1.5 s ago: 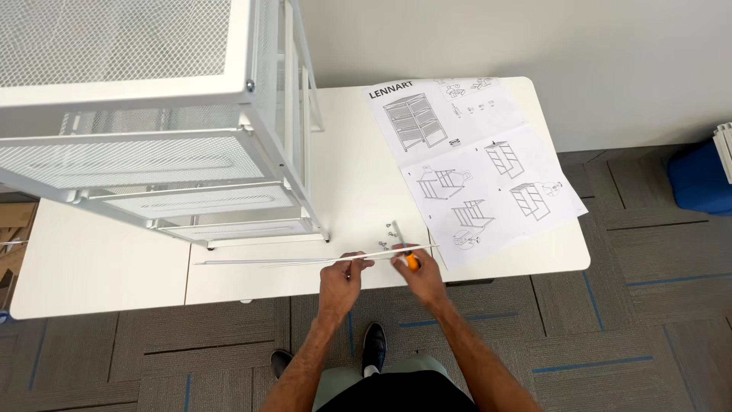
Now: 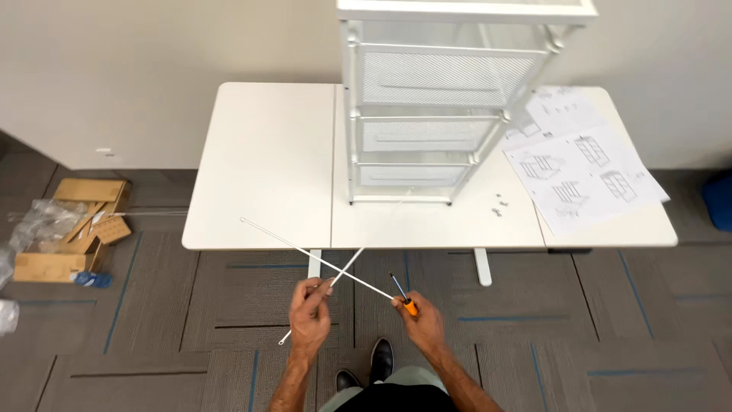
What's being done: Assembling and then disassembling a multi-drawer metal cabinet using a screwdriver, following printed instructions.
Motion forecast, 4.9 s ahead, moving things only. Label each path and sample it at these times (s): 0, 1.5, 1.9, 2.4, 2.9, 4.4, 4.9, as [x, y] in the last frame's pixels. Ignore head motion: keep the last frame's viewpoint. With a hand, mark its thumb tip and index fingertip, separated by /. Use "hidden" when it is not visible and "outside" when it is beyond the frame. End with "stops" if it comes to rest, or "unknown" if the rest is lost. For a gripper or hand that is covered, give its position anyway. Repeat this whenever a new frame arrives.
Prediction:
orange-handled screwdriver: [405, 299] [306, 201] [327, 204] [518, 182] [625, 5] outside [605, 62]
white X-shaped cross brace: [342, 272] [269, 171] [273, 162] stops
white mesh drawer cabinet: [435, 103] [435, 103] [435, 103] [435, 103] [435, 103] [439, 63] [440, 62]
left hand: [323, 295]/[331, 281] [254, 194]/[258, 192] [254, 182]/[254, 171] [322, 117]/[322, 105] outside outside outside
right hand: [395, 303]/[397, 306] [302, 208]/[310, 206] [320, 203]/[328, 201] [508, 170]/[496, 167] outside outside/[562, 4] [576, 39]/[557, 40]

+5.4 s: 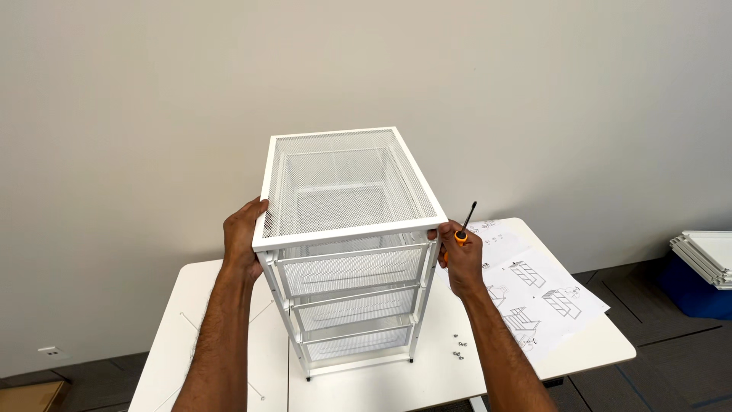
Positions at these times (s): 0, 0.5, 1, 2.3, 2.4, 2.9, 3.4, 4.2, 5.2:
orange-handled screwdriver: [461, 235] [464, 254] [457, 264] [450, 188] [443, 187] [454, 190] [470, 206] [457, 245] [475, 283]
white mesh drawer cabinet: [350, 250] [347, 253] [349, 251] [343, 241] [347, 242] [357, 248] [362, 249] [347, 248] [334, 239]
left hand: [266, 203]/[270, 198] [244, 199]/[259, 196] [253, 248]/[267, 253] [416, 312]/[354, 282] [412, 308]/[353, 281] [395, 310]/[385, 295] [353, 324]/[345, 299] [269, 285]/[250, 262] [274, 294]/[234, 287]
right hand: [446, 221]/[431, 227] [444, 235]/[434, 231] [434, 252]/[433, 256] [439, 187]/[441, 175] [433, 185]/[430, 173] [437, 185]/[439, 183] [453, 197]/[457, 203] [434, 233]/[445, 234] [467, 266]/[456, 270]

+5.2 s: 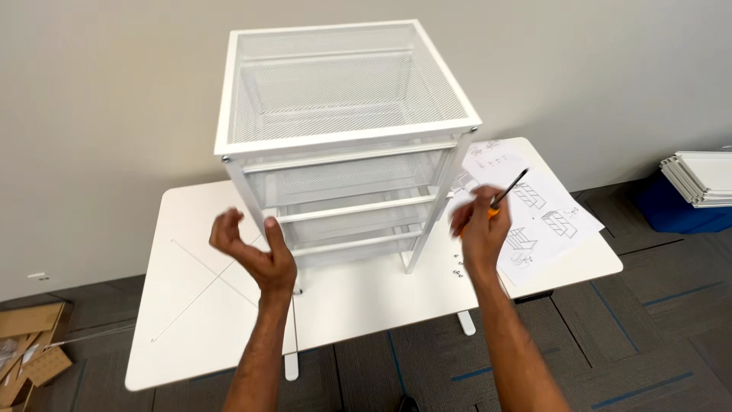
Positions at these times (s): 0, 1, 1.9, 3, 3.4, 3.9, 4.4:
orange-handled screwdriver: [496, 205] [495, 192] [489, 178] [479, 168] [480, 182] [486, 182] [488, 179]
left hand: [272, 220]/[225, 212] [426, 125]/[431, 140] [430, 119]/[444, 138] [426, 120]/[440, 138] stops
right hand: [489, 187]/[474, 191] [492, 206]/[498, 180] [487, 189]/[490, 173] [479, 198]/[480, 169] [484, 200]/[489, 167] [484, 197]/[499, 174] [480, 194]/[501, 179]

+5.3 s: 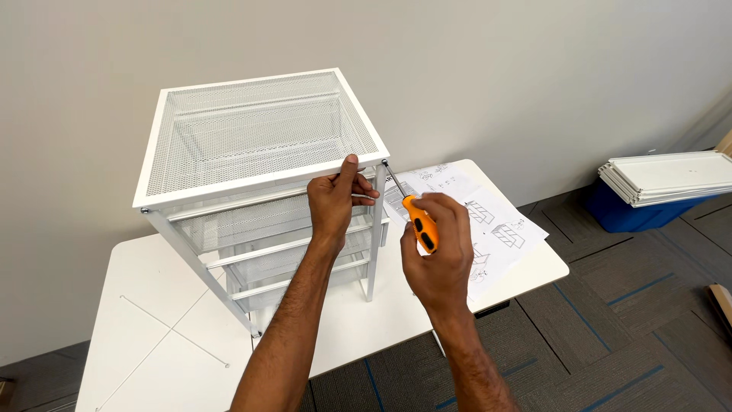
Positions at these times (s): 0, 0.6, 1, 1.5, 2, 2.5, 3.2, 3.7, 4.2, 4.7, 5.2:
right hand: [413, 221]/[417, 201] [428, 217]/[424, 211] [421, 215]/[423, 208] [428, 216]/[427, 199] [421, 223]/[430, 201] [422, 222]/[433, 196] [409, 217]/[421, 202] [422, 218]/[425, 207] [420, 216]/[421, 206] [428, 215]/[422, 210] [421, 218]/[419, 211]

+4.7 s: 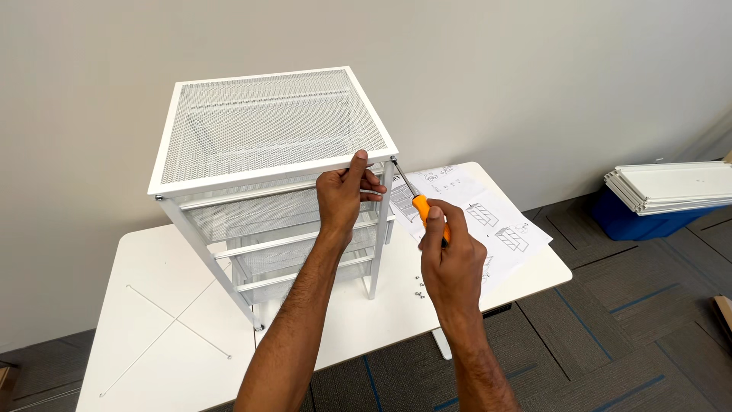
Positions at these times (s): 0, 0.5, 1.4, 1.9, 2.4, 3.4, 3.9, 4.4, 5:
orange-handled screwdriver: [419, 203] [418, 204] [419, 204] [421, 204] [426, 211] [450, 305] [453, 308] [462, 302] [443, 315]
small metal screw: [395, 161] [394, 162] [395, 162] [394, 162] [398, 168] [426, 288] [424, 300] hidden hidden
left hand: [363, 152]/[375, 166] [363, 153]/[376, 167] [363, 153]/[375, 166] [363, 154]/[375, 166] [363, 154]/[375, 166] [402, 293]/[408, 299] [425, 306]/[425, 302] [421, 305]/[421, 304] [360, 331]/[359, 348]
right hand: [435, 213]/[429, 207] [428, 215]/[426, 208] [424, 223]/[426, 205] [424, 221]/[432, 204] [427, 229]/[439, 212] [458, 309]/[456, 308] [460, 313]/[458, 310] [468, 307]/[466, 305] [454, 311]/[441, 324]

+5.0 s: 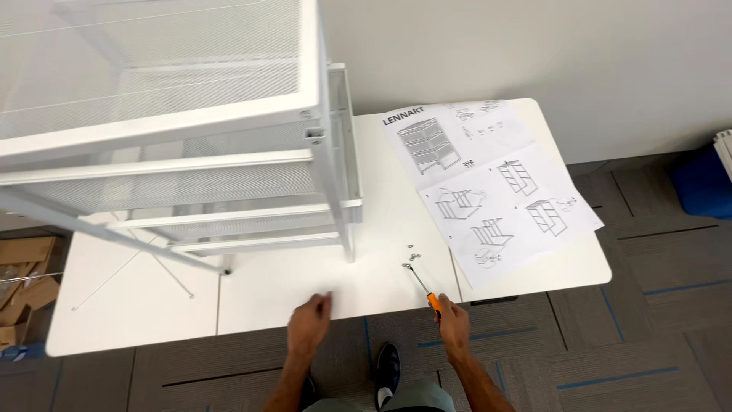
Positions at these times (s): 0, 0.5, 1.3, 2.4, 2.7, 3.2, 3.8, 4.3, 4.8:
orange-handled screwdriver: [429, 295] [341, 306] outside outside outside outside outside outside outside
left hand: [330, 296]/[328, 311] [121, 271]/[133, 268] [35, 187]/[15, 153] [70, 174]/[62, 142] [74, 172]/[65, 140] [72, 172]/[57, 139] [75, 171]/[65, 137] stops
right hand: [443, 295]/[426, 303] [343, 321]/[344, 310] outside outside outside outside outside outside outside

